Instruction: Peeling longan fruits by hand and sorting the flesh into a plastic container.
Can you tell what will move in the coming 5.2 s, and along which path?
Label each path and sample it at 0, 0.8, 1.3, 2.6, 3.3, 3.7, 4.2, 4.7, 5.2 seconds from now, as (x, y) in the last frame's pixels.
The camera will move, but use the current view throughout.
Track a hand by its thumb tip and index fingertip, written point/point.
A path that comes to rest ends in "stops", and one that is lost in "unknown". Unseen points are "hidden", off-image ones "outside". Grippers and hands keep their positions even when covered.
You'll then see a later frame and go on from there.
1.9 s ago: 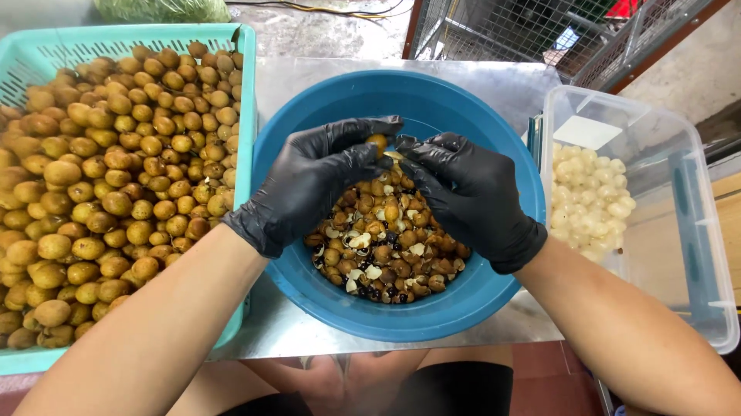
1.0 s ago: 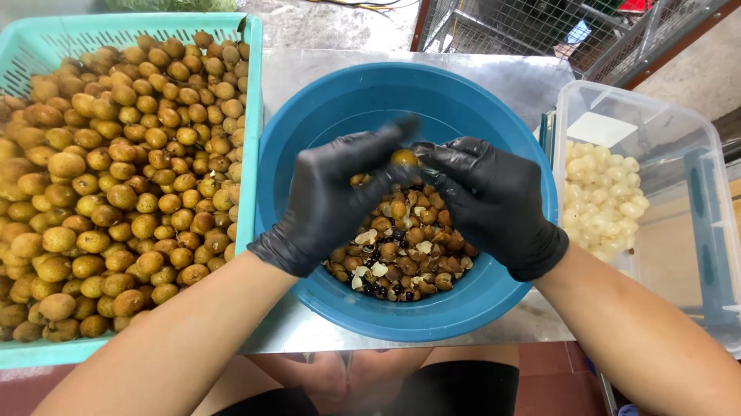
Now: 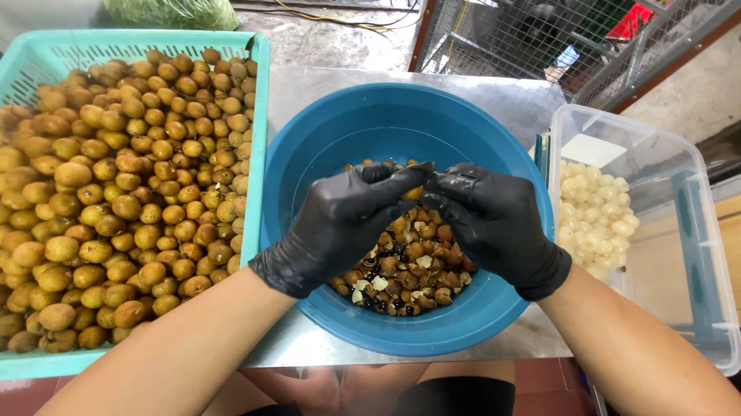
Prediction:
wooden-handled pitting tool: (482, 210) (470, 213) (484, 233) (462, 205) (461, 206) (450, 219) (463, 228) (456, 225) (634, 189)
left hand: (409, 203)/(422, 166) (405, 196)/(418, 153) (405, 201)/(430, 168) (408, 198)/(412, 150) (402, 191)/(408, 163) (398, 192)/(410, 175) (410, 197)/(430, 175) (398, 184)/(409, 145) (192, 141)/(189, 144)
right hand: (437, 205)/(432, 184) (434, 201)/(426, 179) (437, 208)/(422, 199) (429, 194)/(424, 175) (421, 194)/(415, 174) (412, 209)/(412, 187) (439, 184)/(431, 185) (419, 193)/(411, 176) (574, 183)/(595, 184)

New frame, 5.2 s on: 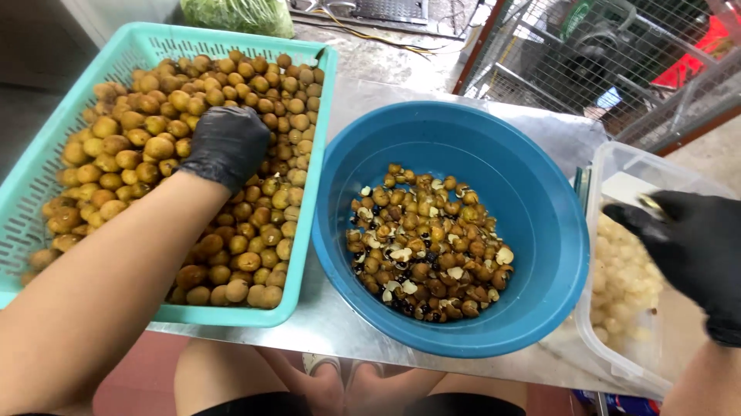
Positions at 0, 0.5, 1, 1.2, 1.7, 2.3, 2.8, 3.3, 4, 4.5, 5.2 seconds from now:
wooden-handled pitting tool: (677, 225) (507, 205) (528, 205) (520, 209) (529, 215) (514, 214) (523, 220) (526, 219) (523, 231) (515, 227) (507, 219)
longan fruit: hidden (376, 142) (437, 166) (452, 183) (457, 192) (449, 188) (459, 191) (466, 189) (458, 201) (451, 197) (453, 197)
left hand: (255, 131)/(252, 133) (376, 156)/(387, 126) (442, 182)/(449, 159) (452, 198)/(460, 177) (460, 210)/(473, 171) (453, 207)/(465, 171) (455, 198)/(463, 166) (460, 202)/(473, 166) (460, 217)/(477, 183) (448, 207)/(462, 175) (454, 198)/(454, 181)
right hand: (616, 213)/(636, 217) (475, 201)/(467, 181) (478, 203)/(477, 185) (475, 207)/(474, 191) (487, 208)/(482, 195) (476, 214)/(470, 196) (476, 215)/(482, 196) (484, 220)/(484, 195) (485, 225)/(483, 205) (470, 220)/(467, 203) (474, 216)/(463, 207)

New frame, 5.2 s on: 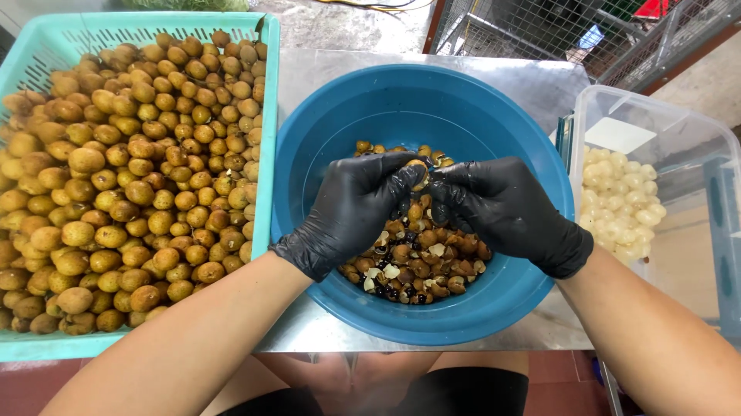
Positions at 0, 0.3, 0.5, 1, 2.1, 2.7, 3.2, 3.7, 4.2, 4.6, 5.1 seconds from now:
wooden-handled pitting tool: (477, 191) (478, 190) (481, 192) (474, 198) (467, 197) (471, 187) (460, 196) (465, 206) (473, 174) (449, 159) (541, 162)
longan fruit: (417, 173) (419, 175) (414, 173) (412, 186) (416, 185) (409, 174) (412, 182) (427, 178) (355, 104) outside (270, 106)
left hand: (417, 175)/(417, 155) (413, 167)/(418, 163) (404, 167)/(415, 161) (414, 195)/(414, 166) (416, 193)/(423, 164) (410, 176)/(416, 151) (408, 180)/(405, 155) (412, 183)/(429, 153) (341, 92)/(350, 68) outside (293, 126)/(275, 88)
right hand: (441, 191)/(430, 183) (442, 193)/(432, 187) (445, 192)/(436, 182) (431, 192)/(432, 176) (435, 195)/(434, 172) (435, 186)/(432, 166) (429, 194)/(430, 171) (447, 165)/(436, 164) (434, 165)/(426, 141) (427, 159)/(416, 146) (527, 146)/(521, 140)

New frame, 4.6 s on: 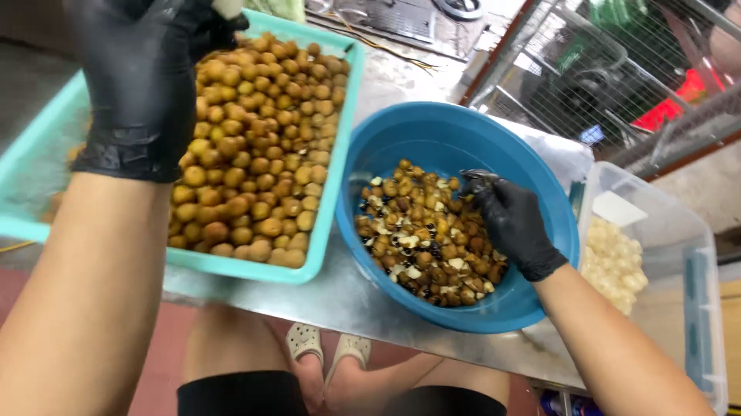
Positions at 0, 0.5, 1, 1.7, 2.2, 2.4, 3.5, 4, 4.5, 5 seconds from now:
clear plastic container: (644, 275) (644, 275) (644, 275) (644, 275) (644, 275) (644, 275) (610, 227) (606, 292) (650, 245) (290, 175)
wooden-handled pitting tool: (492, 191) (572, 203) outside (444, 237) (486, 228) (427, 109) outside outside outside hidden
longan fruit: (228, 7) (407, 111) hidden hidden hidden hidden hidden hidden hidden hidden
left hand: (215, 3)/outside (418, 129)/(416, 100) (605, 270)/(610, 231) outside outside outside (223, 284)/(247, 281) (298, 295)/(306, 291) (164, 359)/(186, 344) (6, 334)/(45, 322)
right hand: (475, 187)/(465, 175) (564, 191)/(559, 186) outside (434, 232)/(401, 205) (538, 253)/(521, 245) (495, 243)/(486, 227) (566, 246)/(569, 261) (612, 375)/(624, 387) outside/(740, 395) (357, 256)/(346, 257)

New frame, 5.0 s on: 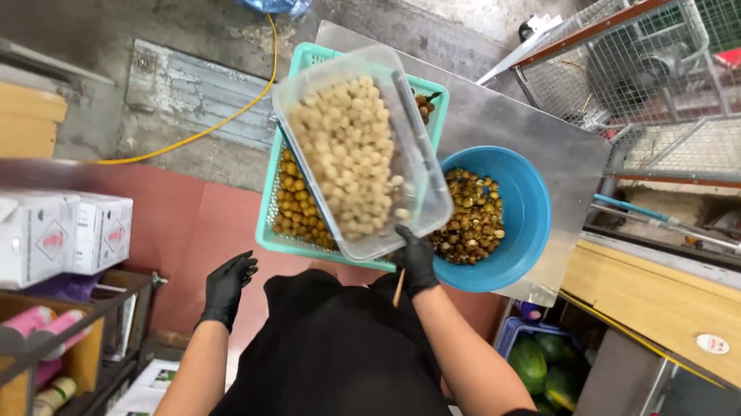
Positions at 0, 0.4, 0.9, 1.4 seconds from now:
clear plastic container: (361, 153) (330, 137) (348, 157) (346, 165)
blue plastic basin: (480, 218) (480, 218) (477, 211) (547, 212)
wooden-handled pitting tool: (402, 280) (430, 277) (580, 238) (580, 238)
left hand: (244, 261)/(252, 253) (297, 203)/(271, 168) (279, 206)/(254, 171) (288, 229)/(288, 222)
right hand: (405, 237)/(397, 232) (442, 245)/(431, 253) (518, 254)/(514, 251) (588, 272)/(584, 260)

